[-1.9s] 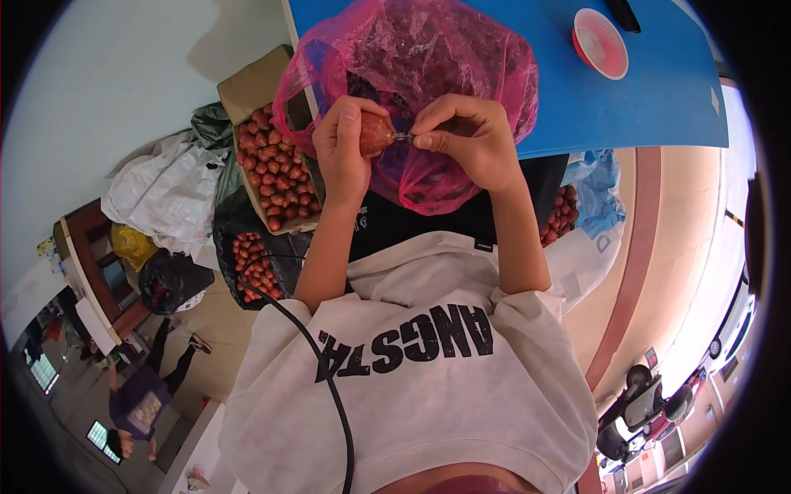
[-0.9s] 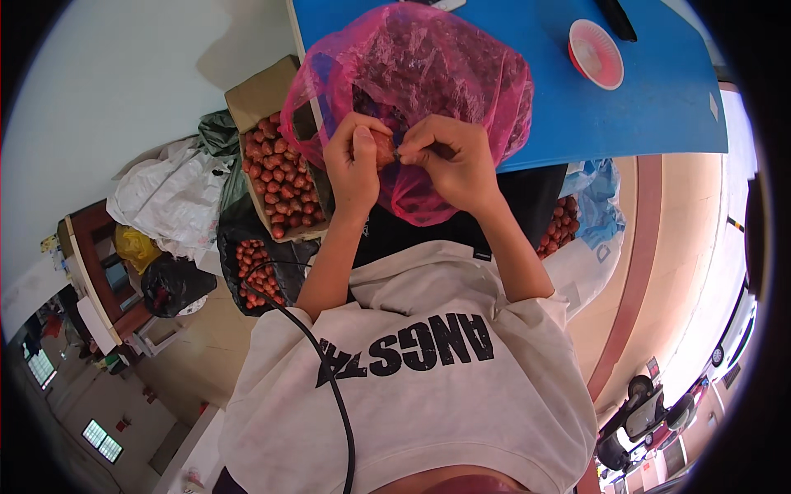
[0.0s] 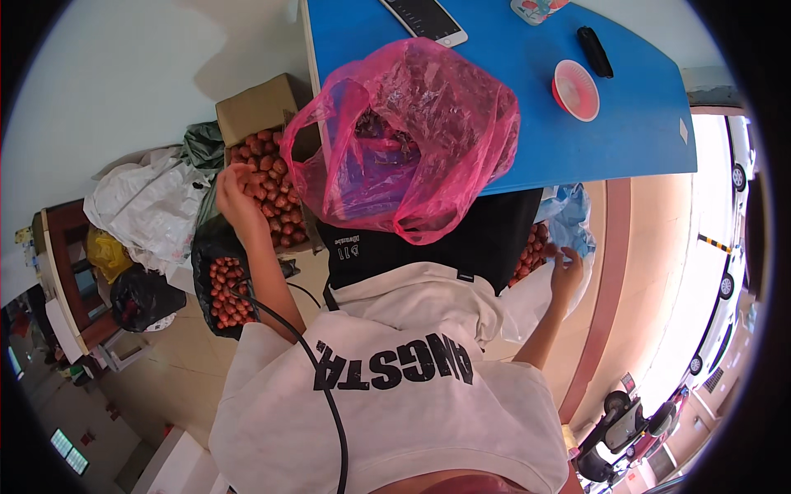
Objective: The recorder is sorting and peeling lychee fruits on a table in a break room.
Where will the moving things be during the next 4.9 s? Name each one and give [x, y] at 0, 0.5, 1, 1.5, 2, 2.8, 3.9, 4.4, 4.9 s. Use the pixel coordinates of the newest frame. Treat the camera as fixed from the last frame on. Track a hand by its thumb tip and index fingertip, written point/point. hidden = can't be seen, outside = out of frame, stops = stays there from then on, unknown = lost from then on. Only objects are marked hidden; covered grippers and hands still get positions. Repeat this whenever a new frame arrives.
orange speckled lychee fruit: hidden hidden hidden [250, 175] [394, 163] [418, 159] [420, 154] [418, 151] [424, 154]
small dark stem: hidden hidden hidden [383, 124] [429, 176] [591, 97] [548, 109] [449, 155] [446, 160]
left hand: [229, 171]/[243, 163] [304, 198]/[298, 192] [293, 196]/[294, 190] [219, 168]/[238, 158] [371, 137]/[399, 144] [404, 135]/[422, 140] [404, 133]/[423, 139] [400, 126]/[420, 134] [410, 133]/[427, 140]
right hand: [562, 253]/[564, 249] [411, 148]/[403, 137] [348, 122]/[342, 111] [388, 137]/[384, 129] [437, 182]/[439, 174] [600, 94]/[601, 93] [560, 110]/[554, 106] [456, 150]/[458, 151] [451, 161]/[457, 160]

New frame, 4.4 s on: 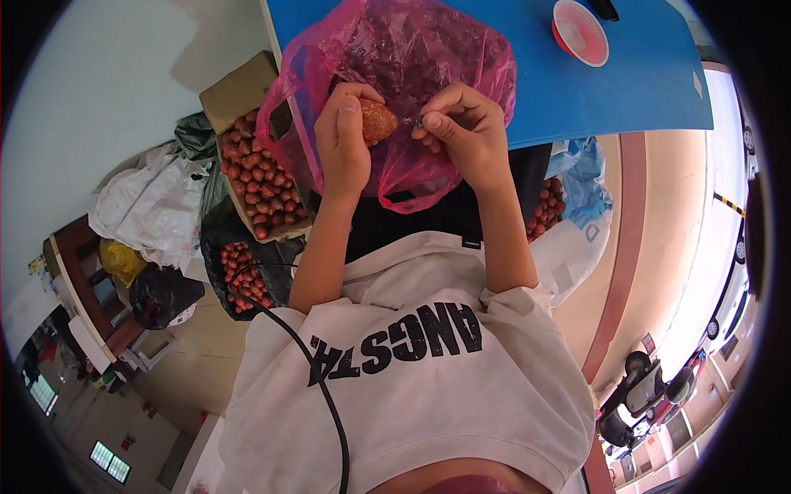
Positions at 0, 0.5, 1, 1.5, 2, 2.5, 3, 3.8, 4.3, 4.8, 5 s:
orange speckled lychee fruit: [376, 121] [383, 123] [386, 125] [389, 123] [387, 122] [388, 121] [390, 123] [570, 192] hidden hidden hidden
left hand: [347, 96]/[378, 100] [359, 102]/[388, 106] [365, 101]/[390, 108] [365, 103]/[392, 106] [356, 105]/[394, 106] [356, 105]/[393, 107] [361, 103]/[394, 107] [195, 182]/[209, 164] [274, 181]/[281, 170] [298, 176]/[303, 169] [302, 176]/[308, 169]
right hand: [422, 114]/[426, 115] [418, 127]/[425, 126] [418, 133]/[425, 132] [415, 128]/[424, 126] [418, 131]/[425, 130] [418, 131]/[425, 130] [418, 133]/[422, 132] [590, 203]/[583, 203] [554, 168]/[548, 165] [400, 124]/[403, 115] [410, 135]/[415, 123]

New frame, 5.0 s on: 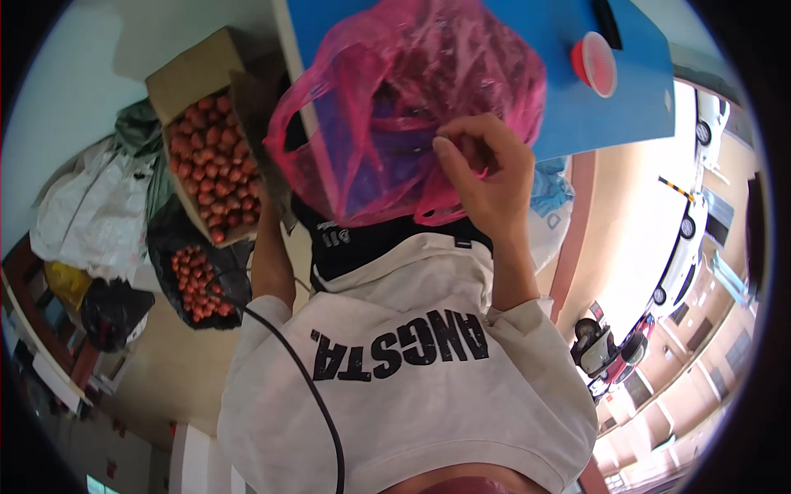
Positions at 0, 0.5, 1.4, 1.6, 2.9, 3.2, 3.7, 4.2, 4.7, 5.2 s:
orange speckled lychee fruit: hidden hidden [221, 185] [335, 164] [428, 129] [430, 131] [428, 128] [443, 136] [537, 191] hidden
small dark stem: [426, 140] [619, 68] [605, 76] [555, 110] [471, 132] [462, 134] [449, 133] [460, 139] hidden hidden
left hand: [255, 171]/[261, 162] [270, 167]/[274, 157] [198, 180]/[208, 156] [320, 163]/[319, 109] [426, 108]/[428, 105] [434, 111]/[432, 108] [431, 107]/[430, 107] [448, 116]/[441, 96] [152, 169]/[163, 159] [242, 168]/[244, 165]
right hand: [442, 151]/[448, 140] [626, 73]/[626, 64] [615, 88]/[614, 83] [565, 106]/[567, 101] [479, 133]/[486, 131] [466, 136]/[477, 134] [455, 136]/[464, 137] [463, 147]/[476, 142] [554, 202]/[552, 199] [454, 163]/[449, 152]

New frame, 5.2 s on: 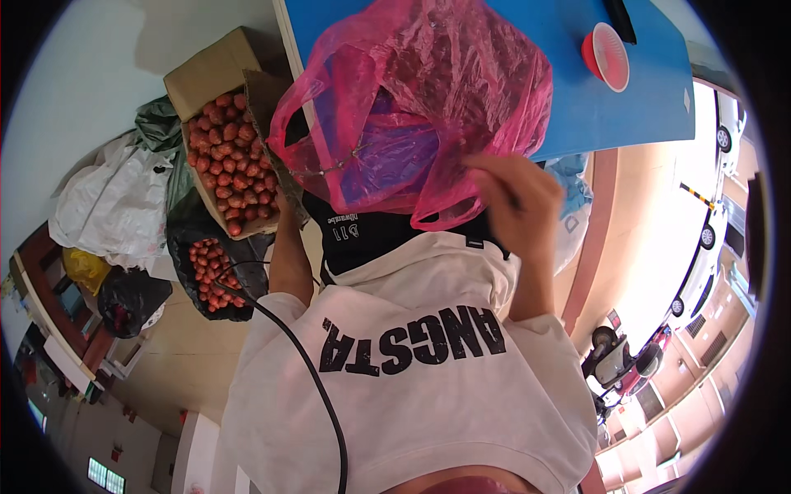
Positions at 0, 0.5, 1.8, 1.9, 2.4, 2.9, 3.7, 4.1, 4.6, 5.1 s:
red-orange lychee fruit: hidden hidden [394, 201] [415, 191] [473, 141] [478, 166] [463, 131] [454, 139] [463, 142] [470, 145]
small dark stem: hidden [437, 100] [558, 135] [581, 139] [653, 109] [633, 95] [573, 122] [506, 132] [492, 136] [489, 140]
left hand: [269, 165]/[272, 162] [282, 176]/[285, 175] [409, 196]/[413, 171] [438, 191]/[440, 166] [489, 145]/[492, 122] [477, 138]/[473, 124] [458, 116]/[454, 93] [446, 116]/[446, 106] [467, 126]/[459, 113] [483, 133]/[463, 116]
right hand: [480, 176]/[476, 164] [459, 113]/[455, 89] [554, 159]/[562, 136] [569, 157]/[579, 139] [657, 117]/[655, 114] [643, 87]/[644, 87] [580, 130]/[586, 123] [511, 142]/[519, 127] [500, 147]/[508, 138] [500, 148]/[505, 143]

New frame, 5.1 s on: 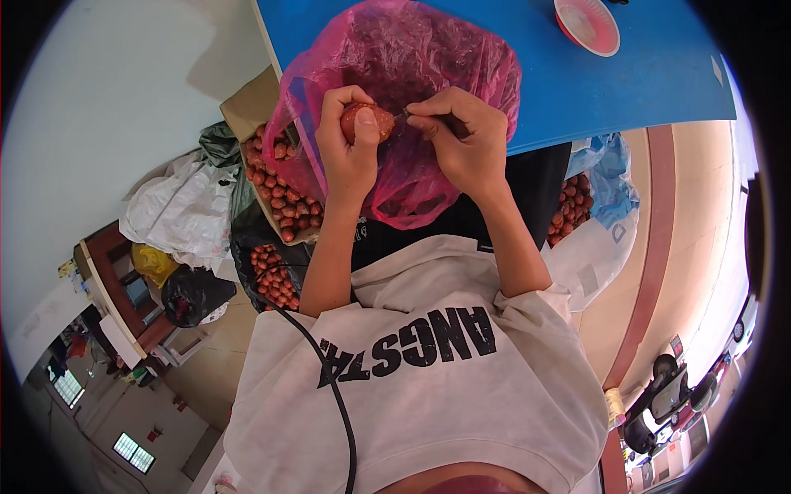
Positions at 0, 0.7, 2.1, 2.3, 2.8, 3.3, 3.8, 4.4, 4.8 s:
reddish-brown lychee fruit: hidden hidden hidden hidden hidden [292, 178] [242, 189] [308, 190] [351, 189]
small dark stem: hidden hidden hidden hidden hidden hidden [314, 130] [449, 153] [571, 157]
thin branched twig: hidden hidden [327, 161] [327, 161] [327, 161] [327, 161] [327, 161] [358, 158] [399, 159]
left hand: [372, 109]/[368, 101] [365, 104]/[371, 98] [228, 196]/[233, 189] [246, 187]/[251, 180] [278, 158]/[281, 155] [299, 170]/[297, 168] [248, 185]/[239, 174] [322, 179]/[322, 170] [376, 179]/[377, 164]
right hand: [423, 123]/[414, 114] [417, 121]/[405, 116] [557, 205]/[558, 199] [544, 195]/[544, 188] [508, 155]/[504, 146] [326, 116]/[316, 109] [324, 133]/[320, 124] [452, 164]/[449, 153] [582, 163]/[586, 151]

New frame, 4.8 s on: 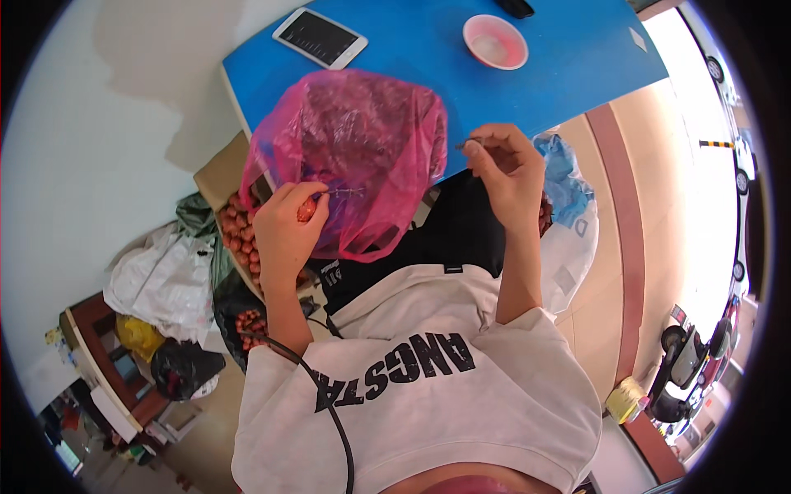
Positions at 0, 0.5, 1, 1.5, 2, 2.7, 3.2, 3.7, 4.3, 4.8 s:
reddish-brown lychee fruit: [307, 210] [301, 223] [294, 224] [284, 168] [290, 169] [302, 168] [306, 166] [309, 167] [514, 225] hidden
small dark stem: [463, 146] [506, 48] [496, 39] [342, 136] [308, 169] [319, 174] [321, 175] [322, 176] hidden hidden
left hand: [324, 200]/[323, 188] [323, 214]/[320, 201] [308, 209]/[319, 204] [257, 148]/[279, 140] [267, 148]/[292, 148] [279, 153]/[300, 151] [285, 152]/[304, 151] [292, 153]/[309, 151] [213, 198]/[224, 184] [277, 196]/[269, 181]
right hand: [474, 147]/[475, 137] [519, 45]/[516, 40] [506, 42]/[504, 34] [347, 137]/[347, 125] [318, 172]/[321, 164] [329, 179]/[327, 172] [335, 178]/[330, 175] [335, 178]/[329, 174] [533, 228]/[533, 223] [308, 212]/[295, 206]

